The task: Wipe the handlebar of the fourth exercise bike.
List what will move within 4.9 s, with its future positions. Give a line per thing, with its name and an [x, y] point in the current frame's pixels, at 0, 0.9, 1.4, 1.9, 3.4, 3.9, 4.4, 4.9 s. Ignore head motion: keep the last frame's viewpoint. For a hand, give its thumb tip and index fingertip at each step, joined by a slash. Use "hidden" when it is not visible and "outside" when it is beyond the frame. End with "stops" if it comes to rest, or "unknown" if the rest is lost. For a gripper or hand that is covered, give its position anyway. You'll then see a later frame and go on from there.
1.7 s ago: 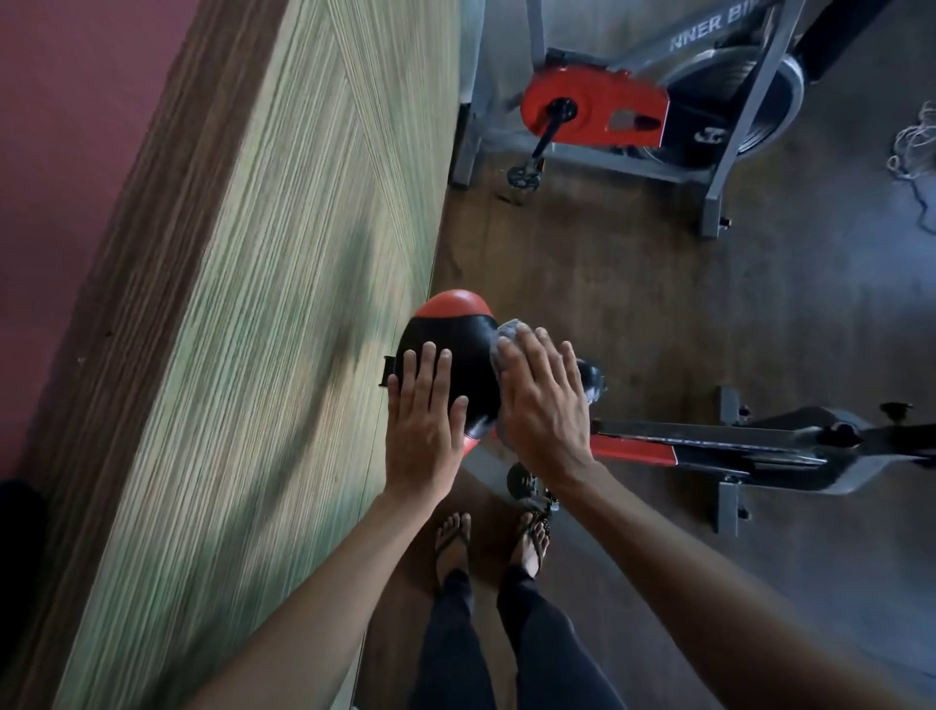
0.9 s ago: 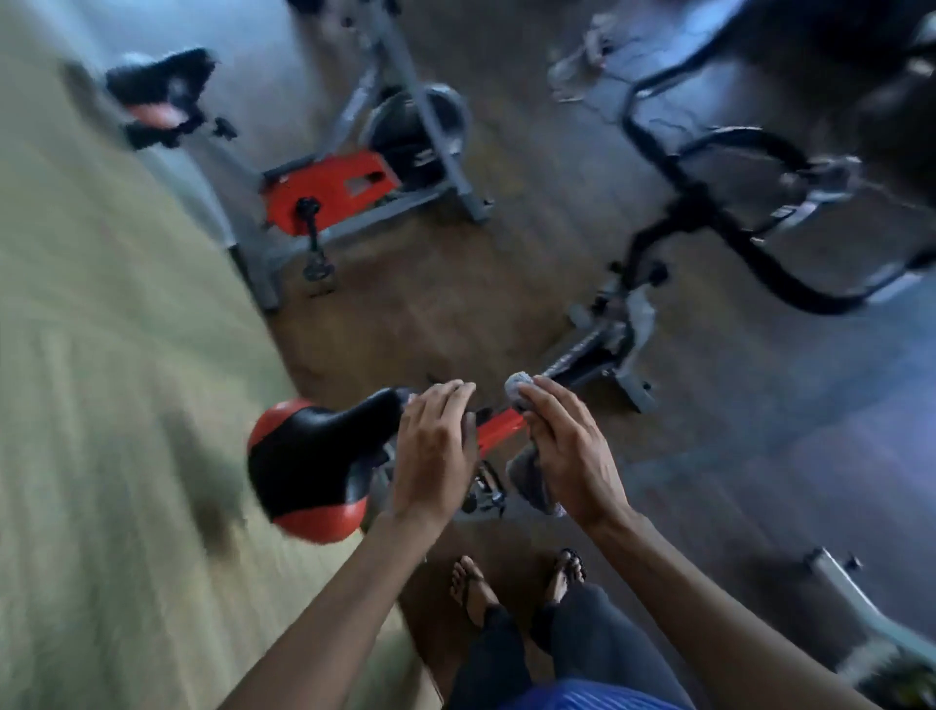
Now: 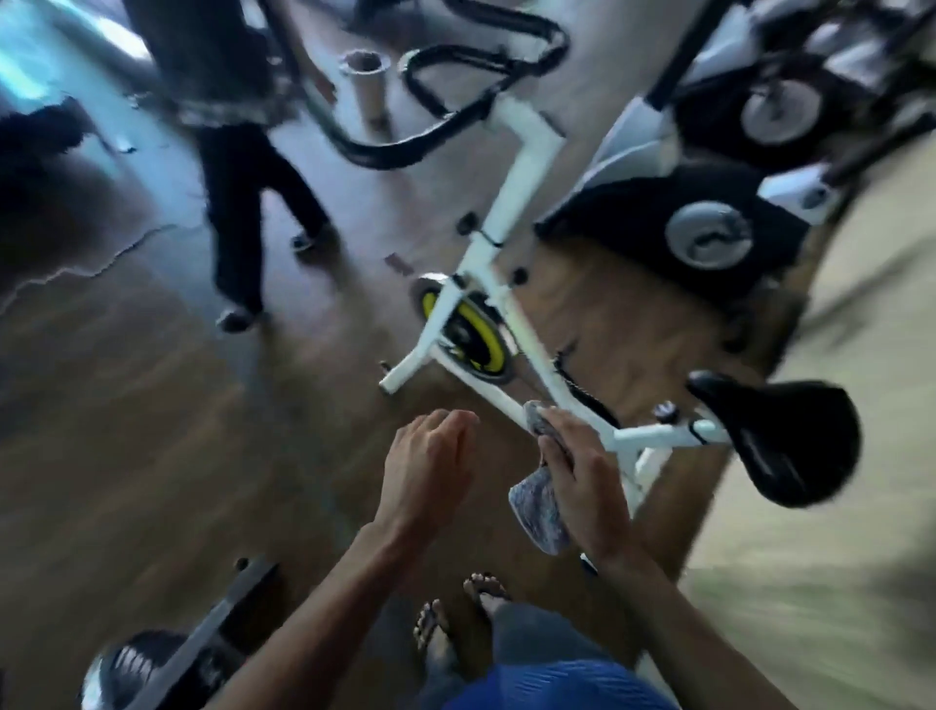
small gray-blue rag: [540, 490] [770, 508] [749, 430] [717, 378] [762, 453] [760, 479] [768, 494] [799, 499]
left hand: [466, 435]/[471, 434] [800, 419]/[804, 429] [747, 383]/[761, 392] [698, 367]/[717, 369] [714, 423]/[743, 410] [726, 446]/[761, 433] [730, 468]/[778, 464] [745, 479]/[784, 469]
right hand: [543, 435]/[537, 409] [815, 507]/[834, 496] [771, 435]/[791, 440] [704, 381]/[724, 372] [755, 461]/[778, 451] [771, 489]/[796, 480] [792, 509]/[817, 499] [838, 492]/[856, 471]

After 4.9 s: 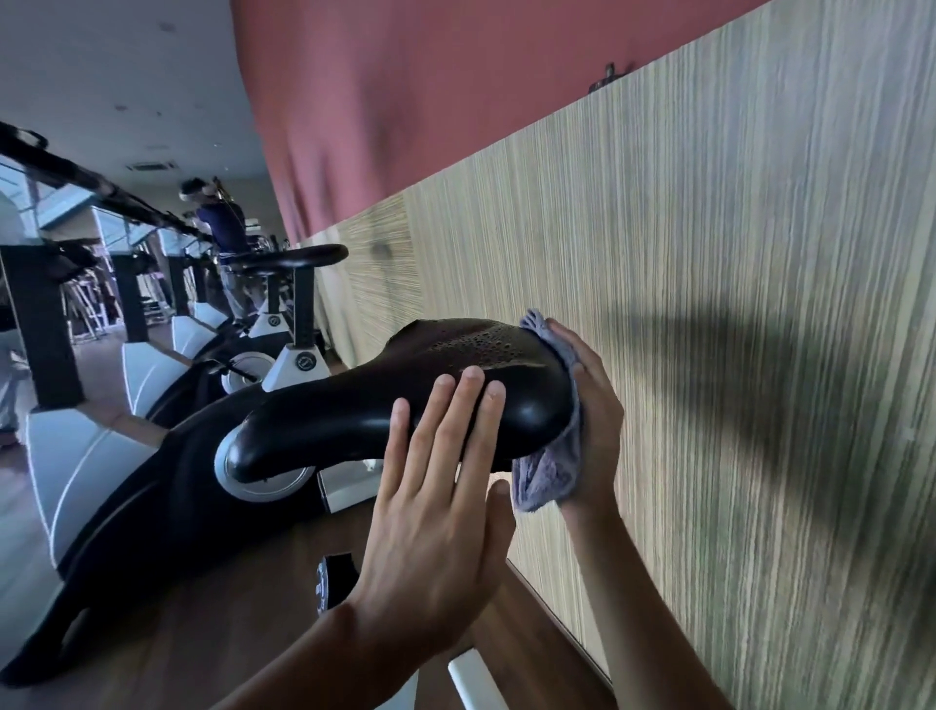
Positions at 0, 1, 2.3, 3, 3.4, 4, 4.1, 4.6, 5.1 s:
small gray-blue rag: [556, 425] [467, 389] [415, 344] [396, 352] [324, 396] [353, 379] [324, 389] [419, 331] [439, 342]
left hand: [489, 473]/[486, 386] [348, 421]/[381, 393] [281, 386]/[318, 375] [405, 326]/[377, 350] [319, 366]/[318, 401] [371, 362]/[350, 369] [334, 374]/[320, 384] [454, 308]/[441, 314] [351, 378]/[363, 368]
right hand: [551, 352]/[526, 331] [477, 366]/[495, 335] [371, 333]/[382, 332] [472, 325]/[478, 329] [470, 334]/[477, 324] [473, 335]/[477, 324] [471, 334]/[476, 323] [484, 284]/[478, 301] [401, 323]/[417, 323]

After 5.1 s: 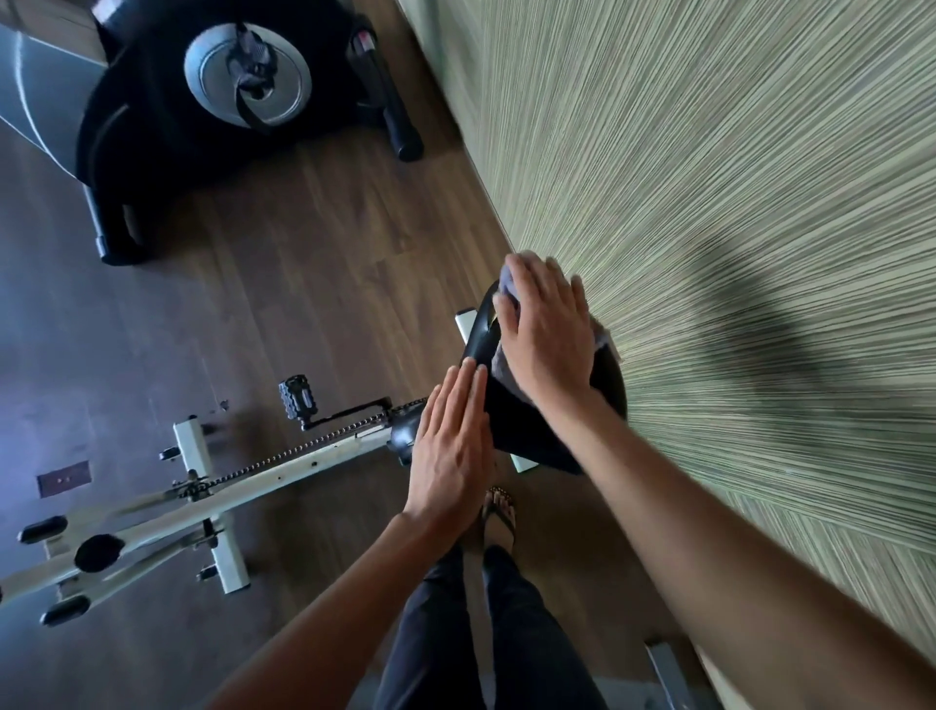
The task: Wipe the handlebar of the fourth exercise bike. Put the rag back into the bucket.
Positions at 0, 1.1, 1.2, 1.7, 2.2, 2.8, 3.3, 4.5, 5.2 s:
small gray-blue rag: [538, 334] [553, 375] [547, 385] [541, 364] [525, 411] outside outside outside outside
left hand: [473, 414]/[473, 369] [469, 419]/[467, 378] [469, 419]/[466, 376] [470, 422]/[468, 378] [417, 467]/[417, 431] outside outside outside outside
right hand: [504, 294]/[515, 262] [519, 378]/[526, 332] [516, 393]/[524, 344] [518, 380]/[520, 338] [525, 406]/[507, 372] outside outside outside outside

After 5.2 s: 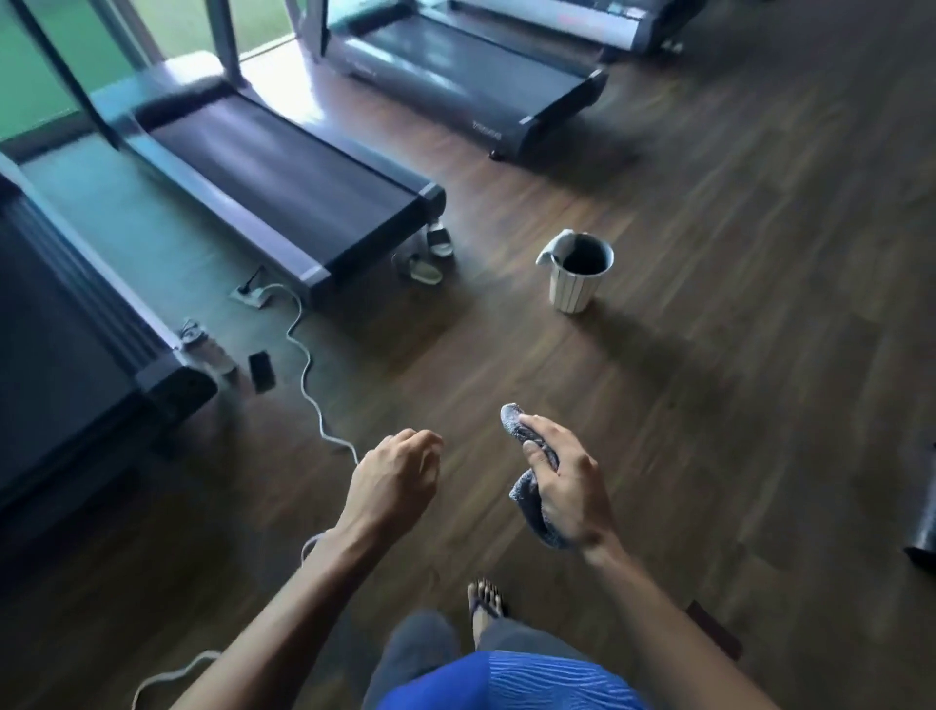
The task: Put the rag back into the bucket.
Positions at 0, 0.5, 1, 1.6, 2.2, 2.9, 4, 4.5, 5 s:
small gray-blue rag: [532, 476] [516, 263] [578, 219] [569, 270] [570, 269] [568, 275] [574, 265] [572, 266] [570, 273]
left hand: [435, 450]/[441, 447] [471, 211]/[480, 215] [557, 182]/[563, 187] [551, 257]/[559, 258] [552, 263]/[559, 263] [551, 264]/[559, 262] [556, 258]/[563, 256] [555, 256]/[562, 256] [550, 262]/[557, 261]
right hand: [527, 446]/[519, 421] [524, 241]/[524, 227] [587, 206]/[586, 210] [572, 267]/[574, 266] [575, 267]/[577, 264] [571, 276]/[575, 267] [569, 272]/[578, 262] [573, 269]/[577, 262] [562, 276]/[572, 268]

